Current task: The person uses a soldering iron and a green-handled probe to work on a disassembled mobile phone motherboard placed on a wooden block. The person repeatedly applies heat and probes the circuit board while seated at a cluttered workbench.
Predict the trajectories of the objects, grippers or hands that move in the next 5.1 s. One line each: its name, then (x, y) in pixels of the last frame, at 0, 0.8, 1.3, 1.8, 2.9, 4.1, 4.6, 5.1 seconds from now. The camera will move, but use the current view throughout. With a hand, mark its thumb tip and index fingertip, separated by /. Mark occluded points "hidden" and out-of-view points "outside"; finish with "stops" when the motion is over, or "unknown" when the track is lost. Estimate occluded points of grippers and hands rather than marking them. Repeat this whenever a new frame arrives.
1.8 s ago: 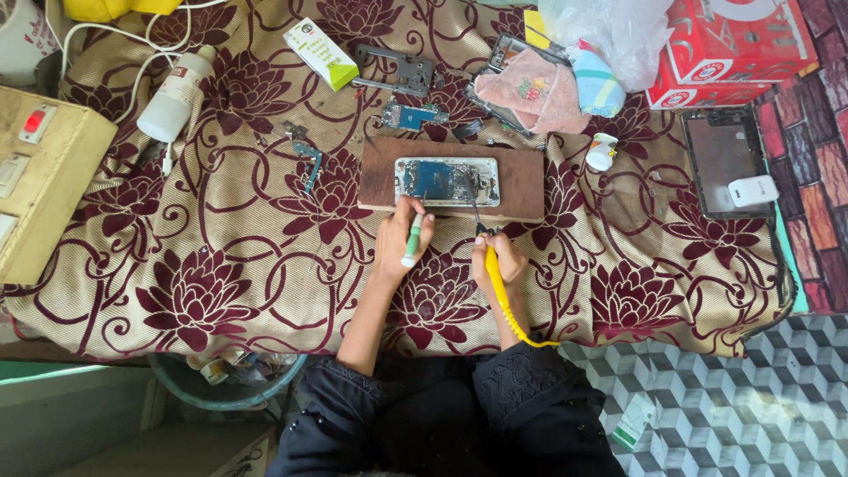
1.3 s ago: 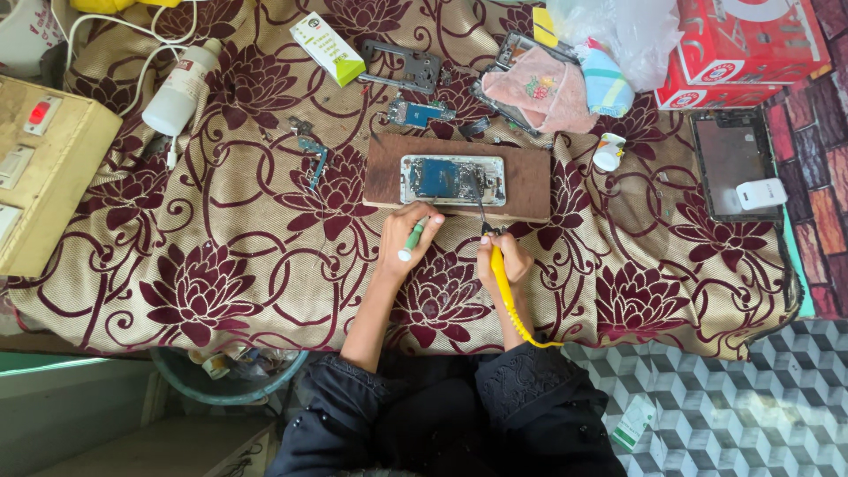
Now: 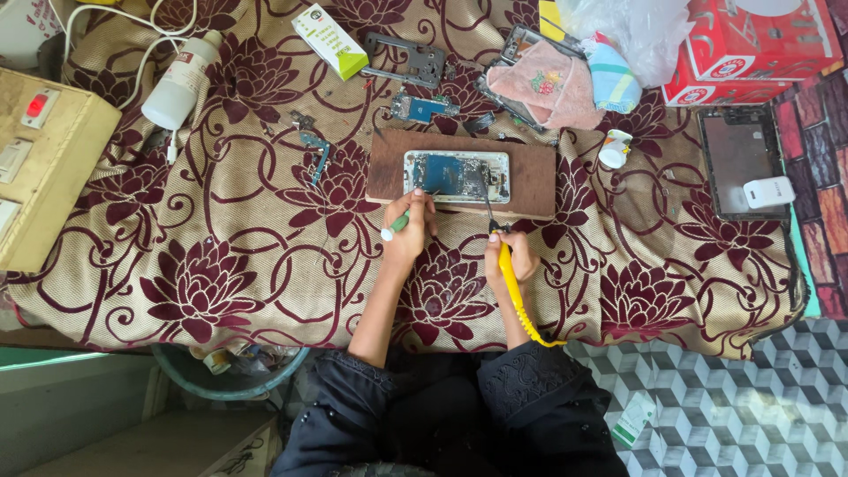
yellow-handled soldering iron: (505, 258) (506, 257) (507, 258) (526, 252) (517, 253) stops
green-handled probe screwdriver: (401, 221) (406, 224) (409, 225) (409, 225) (410, 228) (413, 229) (417, 234) (414, 226)
left hand: (418, 189)/(434, 212) (421, 190)/(430, 221) (422, 191)/(431, 220) (423, 191)/(432, 221) (426, 193)/(434, 220) (429, 196)/(434, 220) (432, 200)/(433, 216) (436, 205)/(414, 202)
right hand: (497, 234)/(501, 241) (499, 233)/(502, 240) (500, 235)/(503, 240) (522, 237)/(527, 243) (511, 232)/(515, 238) stops

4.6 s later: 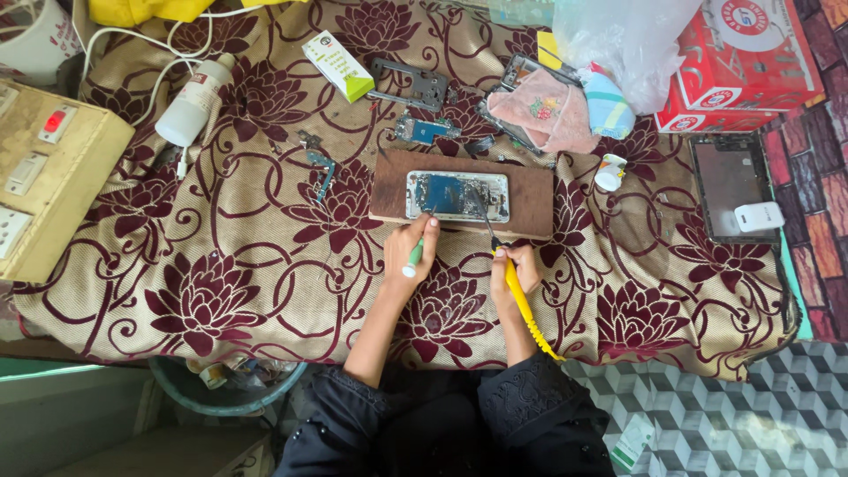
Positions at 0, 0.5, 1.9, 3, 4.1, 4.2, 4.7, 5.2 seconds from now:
green-handled probe screwdriver: (417, 250) (415, 242) (400, 240) (390, 237) (403, 230) (413, 230) (418, 233) (389, 219)
left hand: (432, 217)/(433, 233) (436, 222)/(414, 219) (423, 216)/(412, 235) (401, 214)/(396, 219) (413, 208)/(400, 210) (426, 212)/(414, 217) (430, 219)/(418, 225) (388, 205)/(388, 200)

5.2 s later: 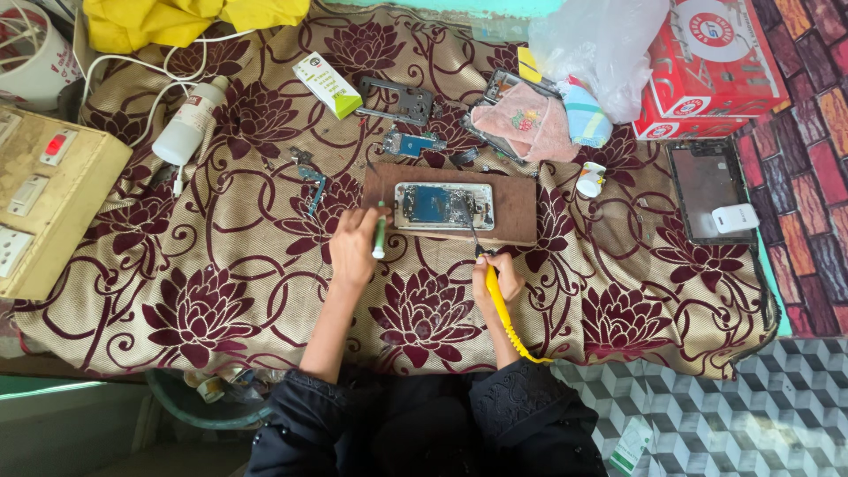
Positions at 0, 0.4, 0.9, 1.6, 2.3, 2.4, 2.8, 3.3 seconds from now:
green-handled probe screwdriver: (380, 229) (385, 212) (386, 208) (379, 217) (410, 229) (402, 232) (415, 232) (413, 236)
left hand: (379, 216)/(379, 211) (377, 219)/(387, 194) (355, 222)/(365, 183) (389, 222)/(376, 217) (423, 226)/(414, 221) (416, 223)/(408, 216) (425, 240)/(424, 245) (422, 243)/(417, 255)

